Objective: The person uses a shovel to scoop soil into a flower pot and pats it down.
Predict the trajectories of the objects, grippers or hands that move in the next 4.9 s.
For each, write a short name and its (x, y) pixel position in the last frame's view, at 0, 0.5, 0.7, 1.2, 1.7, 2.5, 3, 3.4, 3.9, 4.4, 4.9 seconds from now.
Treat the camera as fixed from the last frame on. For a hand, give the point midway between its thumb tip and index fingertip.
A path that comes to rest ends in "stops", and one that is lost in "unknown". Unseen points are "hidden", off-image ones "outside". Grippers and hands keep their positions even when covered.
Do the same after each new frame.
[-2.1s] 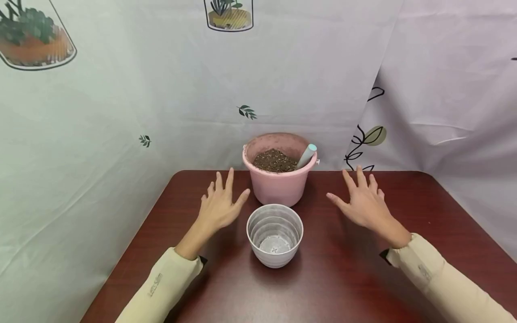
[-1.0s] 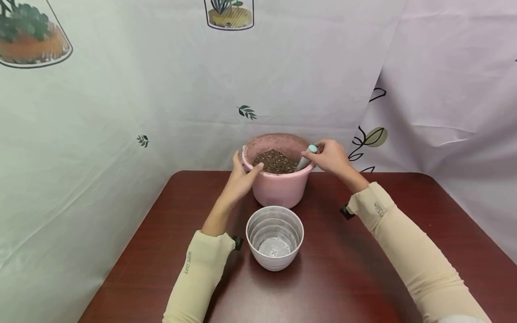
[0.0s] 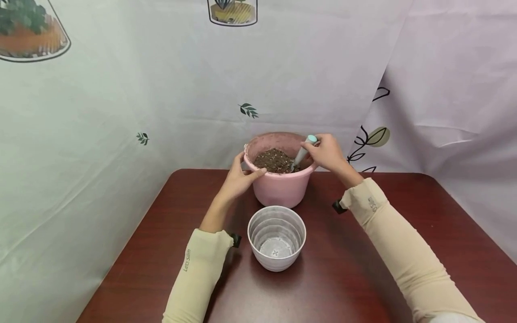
light blue garden shovel: (296, 161) (298, 156) (301, 153) (303, 152) (305, 152) (313, 159) (314, 191) (308, 214) (305, 215) (302, 217) (309, 200)
left hand: (251, 159) (250, 159) (250, 159) (250, 160) (248, 158) (261, 229) stops
right hand: (301, 146) (311, 143) (317, 141) (322, 141) (324, 141) (340, 147) (342, 176) (330, 198) (324, 197) (317, 216) (333, 182)

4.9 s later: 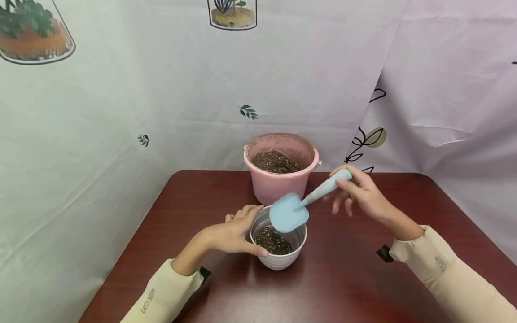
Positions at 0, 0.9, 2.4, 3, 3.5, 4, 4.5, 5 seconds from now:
light blue garden shovel: (309, 198) (314, 144) (288, 155) (287, 160) (286, 159) (296, 156) (299, 155) (303, 152)
left hand: (263, 230) (244, 166) (251, 161) (251, 162) (250, 162) (250, 162) (250, 162) (245, 165)
right hand: (332, 181) (324, 133) (290, 149) (290, 148) (292, 148) (309, 142) (312, 142) (319, 138)

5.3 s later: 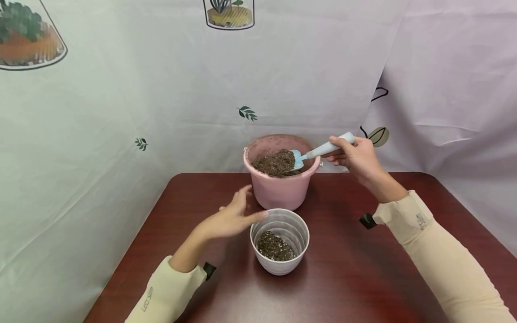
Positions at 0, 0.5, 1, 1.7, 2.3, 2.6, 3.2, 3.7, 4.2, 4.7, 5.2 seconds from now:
light blue garden shovel: (310, 155) (314, 189) (307, 216) (305, 206) (310, 189) (317, 154) (295, 135) (278, 138) (276, 142) (277, 154) (285, 159)
left hand: (255, 198) (260, 228) (263, 232) (263, 232) (259, 223) (250, 193) (251, 165) stops
right hand: (328, 140) (334, 171) (323, 201) (320, 198) (329, 172) (341, 138) (306, 124) (283, 127) (278, 131) (278, 142) (286, 145)

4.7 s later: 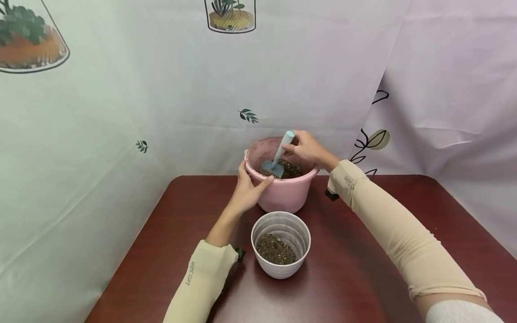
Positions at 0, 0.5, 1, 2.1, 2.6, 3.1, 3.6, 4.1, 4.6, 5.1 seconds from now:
light blue garden shovel: (278, 156) (286, 161) (289, 163) (300, 158) (306, 152) (315, 175) (305, 212) (303, 209) (304, 207) (318, 171)
right hand: (279, 144) (287, 147) (293, 145) (314, 140) (322, 135) (331, 155) (319, 191) (316, 198) (317, 198) (339, 153)

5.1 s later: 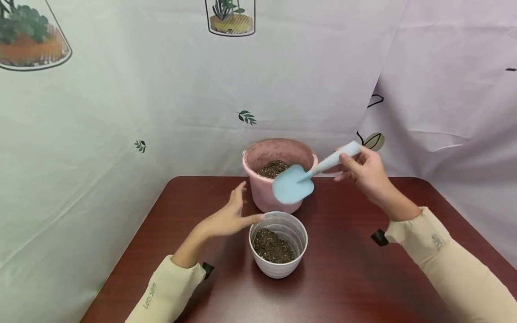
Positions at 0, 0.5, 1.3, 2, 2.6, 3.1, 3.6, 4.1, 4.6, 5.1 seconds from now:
light blue garden shovel: (315, 170) (301, 145) (286, 151) (285, 167) (285, 169) (284, 166) (289, 167) (295, 161) (299, 158) (306, 152)
left hand: (251, 198) (249, 167) (254, 168) (255, 169) (255, 169) (254, 168) (256, 168) (255, 168) (251, 166) (263, 202)
right hand: (336, 153) (311, 133) (287, 145) (284, 154) (286, 156) (290, 151) (299, 150) (307, 145) (312, 142) (321, 135)

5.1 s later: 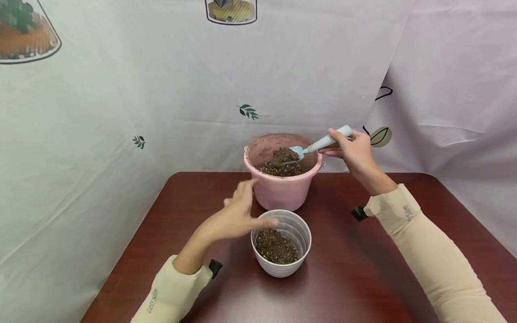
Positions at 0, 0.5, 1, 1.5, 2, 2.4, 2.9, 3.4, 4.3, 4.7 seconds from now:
light blue garden shovel: (310, 149) (319, 155) (320, 175) (313, 193) (309, 200) (310, 198) (309, 195) (308, 195) (313, 145) (293, 147)
white ribbed flower pot: (281, 243) (282, 244) (286, 232) stops
left hand: (265, 201) (267, 240) (272, 228) (271, 223) (271, 221) (271, 221) (271, 221) (270, 220) (253, 165) (251, 164)
right hand: (327, 131) (338, 136) (339, 156) (328, 175) (323, 182) (323, 181) (321, 184) (323, 187) (334, 129) (304, 133)

